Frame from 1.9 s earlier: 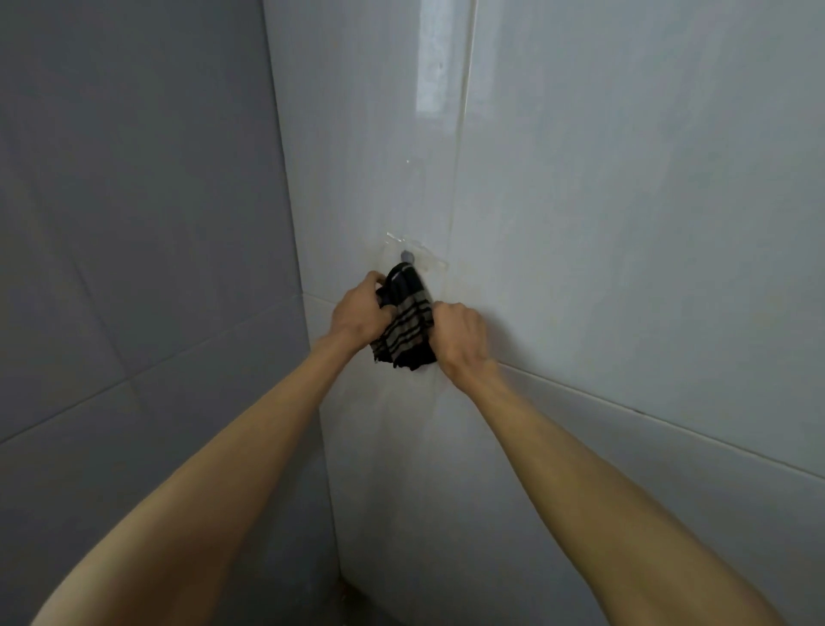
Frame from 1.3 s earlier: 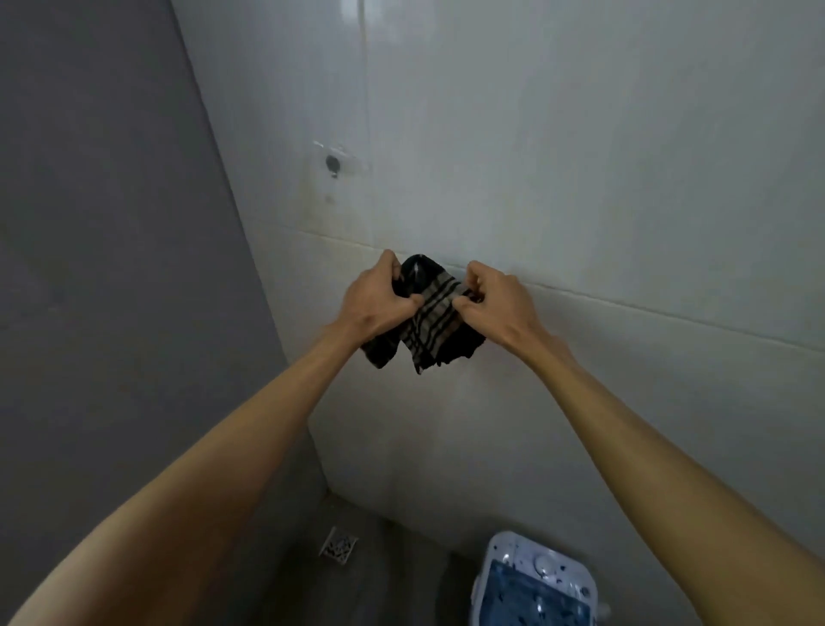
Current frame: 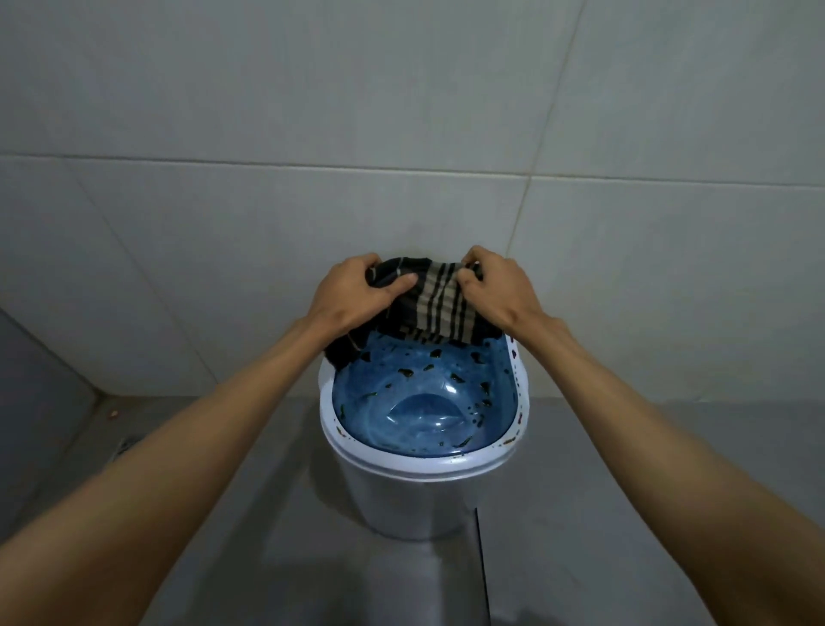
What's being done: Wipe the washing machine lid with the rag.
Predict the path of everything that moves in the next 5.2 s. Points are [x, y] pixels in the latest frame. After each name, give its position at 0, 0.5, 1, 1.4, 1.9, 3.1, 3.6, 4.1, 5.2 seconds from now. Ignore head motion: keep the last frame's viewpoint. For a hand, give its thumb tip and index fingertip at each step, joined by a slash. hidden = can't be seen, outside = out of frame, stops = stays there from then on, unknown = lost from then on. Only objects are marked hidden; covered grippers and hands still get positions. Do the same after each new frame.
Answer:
black striped rag: [419, 305] [459, 329] [473, 373] [470, 404] [470, 423] [368, 429] [359, 363] [379, 432] [416, 441]
left hand: [417, 274]/[387, 290] [427, 302]/[403, 310] [510, 277]/[472, 302] [465, 358]/[494, 341] [416, 392]/[425, 378] [415, 416]/[388, 369] [372, 357]/[350, 326] [418, 441]/[405, 385] [467, 443]/[439, 388]
right hand: [466, 269]/[463, 273] [545, 284]/[538, 278] [517, 296]/[490, 331] [528, 354]/[505, 357] [479, 376]/[464, 378] [454, 421]/[473, 366] [455, 425]/[477, 373] [455, 426]/[479, 371] [503, 428]/[490, 388]

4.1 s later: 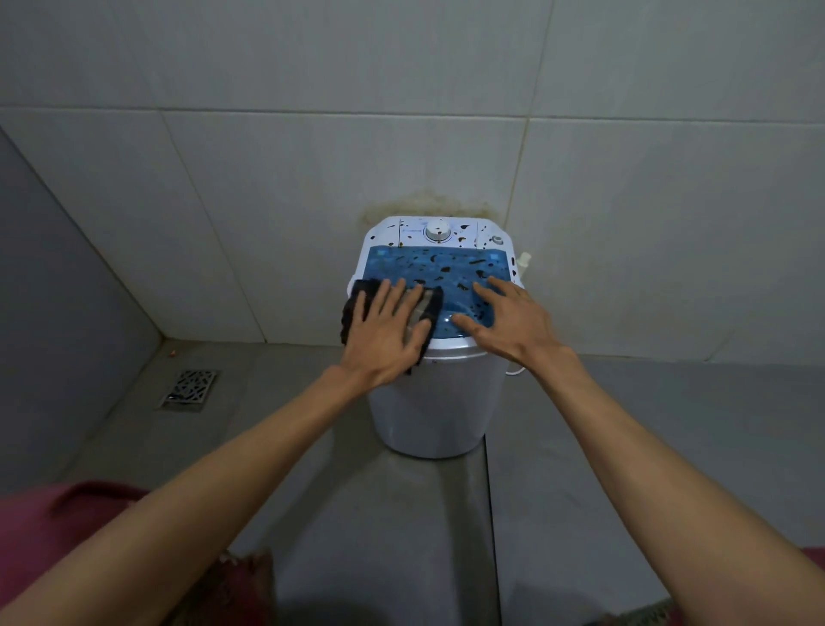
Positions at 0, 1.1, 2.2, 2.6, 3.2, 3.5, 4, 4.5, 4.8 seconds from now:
black striped rag: [393, 318] [423, 326] [377, 310] [378, 298] [376, 241] [363, 247] [379, 243] [366, 242] [359, 268]
left hand: [424, 320]/[416, 286] [464, 322]/[444, 289] [408, 296]/[380, 274] [411, 283]/[375, 267] [386, 217]/[395, 244] [370, 232]/[373, 248] [396, 231]/[357, 237] [371, 220]/[360, 230] [364, 246]/[359, 256]
right hand: [456, 314]/[478, 280] [496, 317]/[487, 292] [488, 313]/[487, 289] [483, 314]/[488, 289] [474, 312]/[483, 284] stops

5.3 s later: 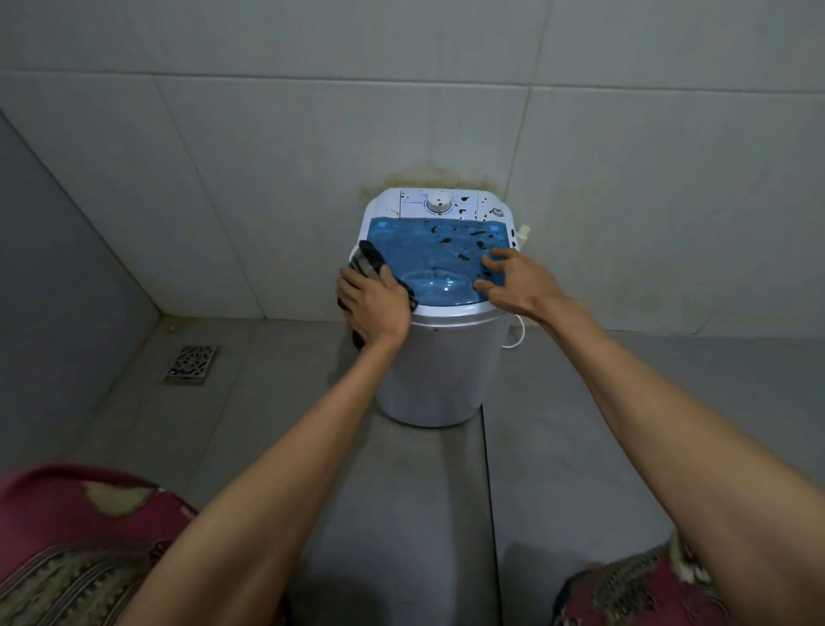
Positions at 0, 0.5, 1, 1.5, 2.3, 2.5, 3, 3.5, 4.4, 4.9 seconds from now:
black striped rag: [374, 281] [372, 274] [376, 209] [410, 242] [448, 286] [460, 286] [502, 286] [488, 278] [465, 273] [454, 296]
left hand: [381, 269]/[345, 273] [387, 261]/[343, 258] [391, 192]/[363, 193] [448, 236]/[439, 216] [380, 250]/[365, 229] [376, 246]/[337, 235] [387, 246]/[354, 241] [384, 242]/[354, 241] stops
right hand: [475, 281]/[484, 257] [478, 279]/[483, 256] [478, 277]/[480, 256] [481, 280]/[485, 256] [431, 254]/[448, 222] [420, 274]/[436, 250] [473, 254]/[499, 239] [448, 268]/[453, 244] [424, 268]/[423, 243] [410, 278]/[426, 280]

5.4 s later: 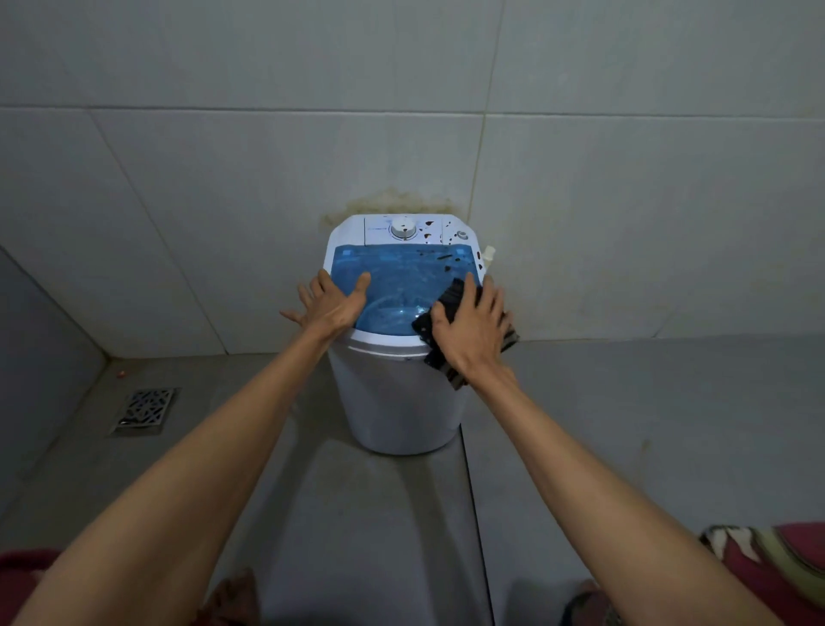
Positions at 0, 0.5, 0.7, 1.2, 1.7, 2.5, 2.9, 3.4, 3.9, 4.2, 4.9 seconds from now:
black striped rag: [464, 328] [470, 292] [468, 291] [467, 268] [470, 290] [475, 297] [476, 265] [455, 261] [448, 226] [462, 243] [449, 225]
left hand: [368, 276]/[320, 271] [388, 290]/[324, 270] [390, 291]/[327, 268] [393, 293]/[344, 256] [393, 292]/[342, 254] stops
right hand: [438, 306]/[465, 282] [444, 265]/[474, 245] [452, 281]/[488, 253] [439, 267]/[453, 249] [437, 289]/[452, 267] [453, 289]/[487, 276] [457, 256]/[476, 254] [425, 265]/[425, 245] [423, 228]/[431, 209] [446, 243]/[461, 231] [436, 228]/[449, 211]

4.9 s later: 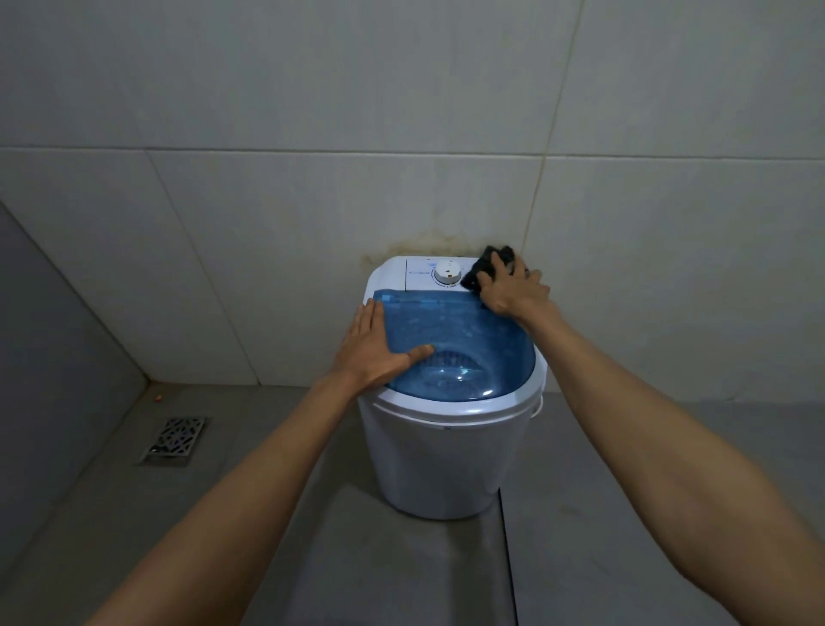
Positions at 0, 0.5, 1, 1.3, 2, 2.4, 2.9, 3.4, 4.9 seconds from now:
black striped rag: [496, 272] [497, 317] [494, 274] [463, 277] [431, 263] [445, 278] [433, 270] [430, 317] [393, 304]
left hand: [432, 346]/[379, 296] [435, 346]/[377, 298] [430, 345]/[377, 296] [430, 346]/[375, 297] [431, 345]/[374, 297] [428, 345]/[373, 296] [430, 344]/[375, 296] [415, 354]/[393, 320] [401, 309]/[366, 291]
right hand: [482, 275]/[497, 256] [466, 315]/[470, 302] [470, 280]/[479, 263] [466, 263]/[469, 254] [432, 261]/[437, 263] [455, 279]/[455, 283] [433, 276]/[428, 252] [451, 274]/[437, 271] [501, 315]/[498, 296]

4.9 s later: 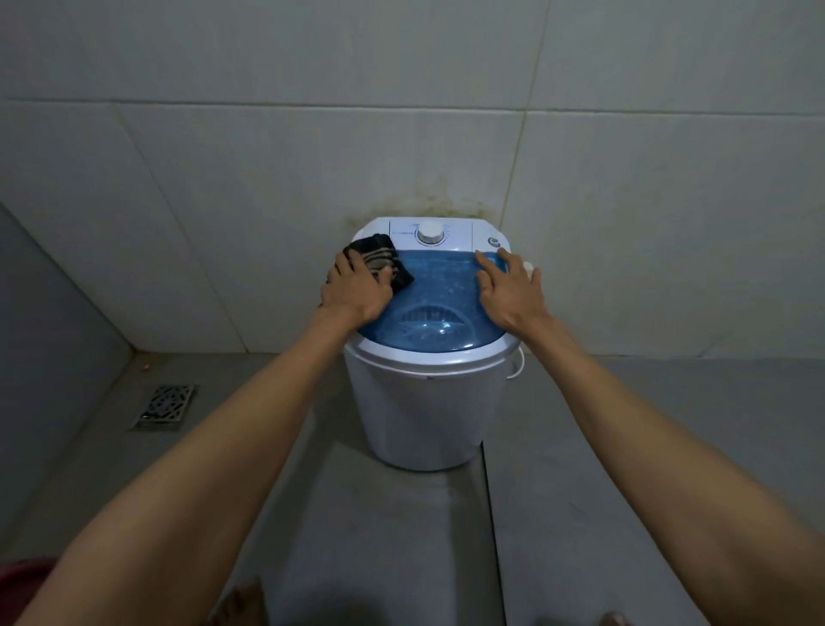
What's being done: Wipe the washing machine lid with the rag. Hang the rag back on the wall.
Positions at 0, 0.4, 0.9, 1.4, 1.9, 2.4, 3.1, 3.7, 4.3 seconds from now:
black striped rag: [376, 263] [393, 289] [381, 238] [431, 270] [424, 263] [460, 242] [442, 289] [460, 294] [472, 212]
left hand: [385, 267]/[350, 251] [417, 297]/[399, 262] [402, 242]/[374, 218] [464, 278]/[447, 246] [406, 282]/[376, 258] [395, 313]/[368, 254] [385, 311]/[366, 277] [442, 334]/[408, 279] [459, 164]/[468, 172]
right hand: [483, 272]/[481, 254] [482, 273]/[480, 253] [482, 274]/[479, 253] [484, 274]/[480, 252] [418, 266]/[414, 245] [457, 245]/[466, 229] [421, 303]/[437, 268] [464, 280]/[464, 287] [492, 127]/[481, 163]

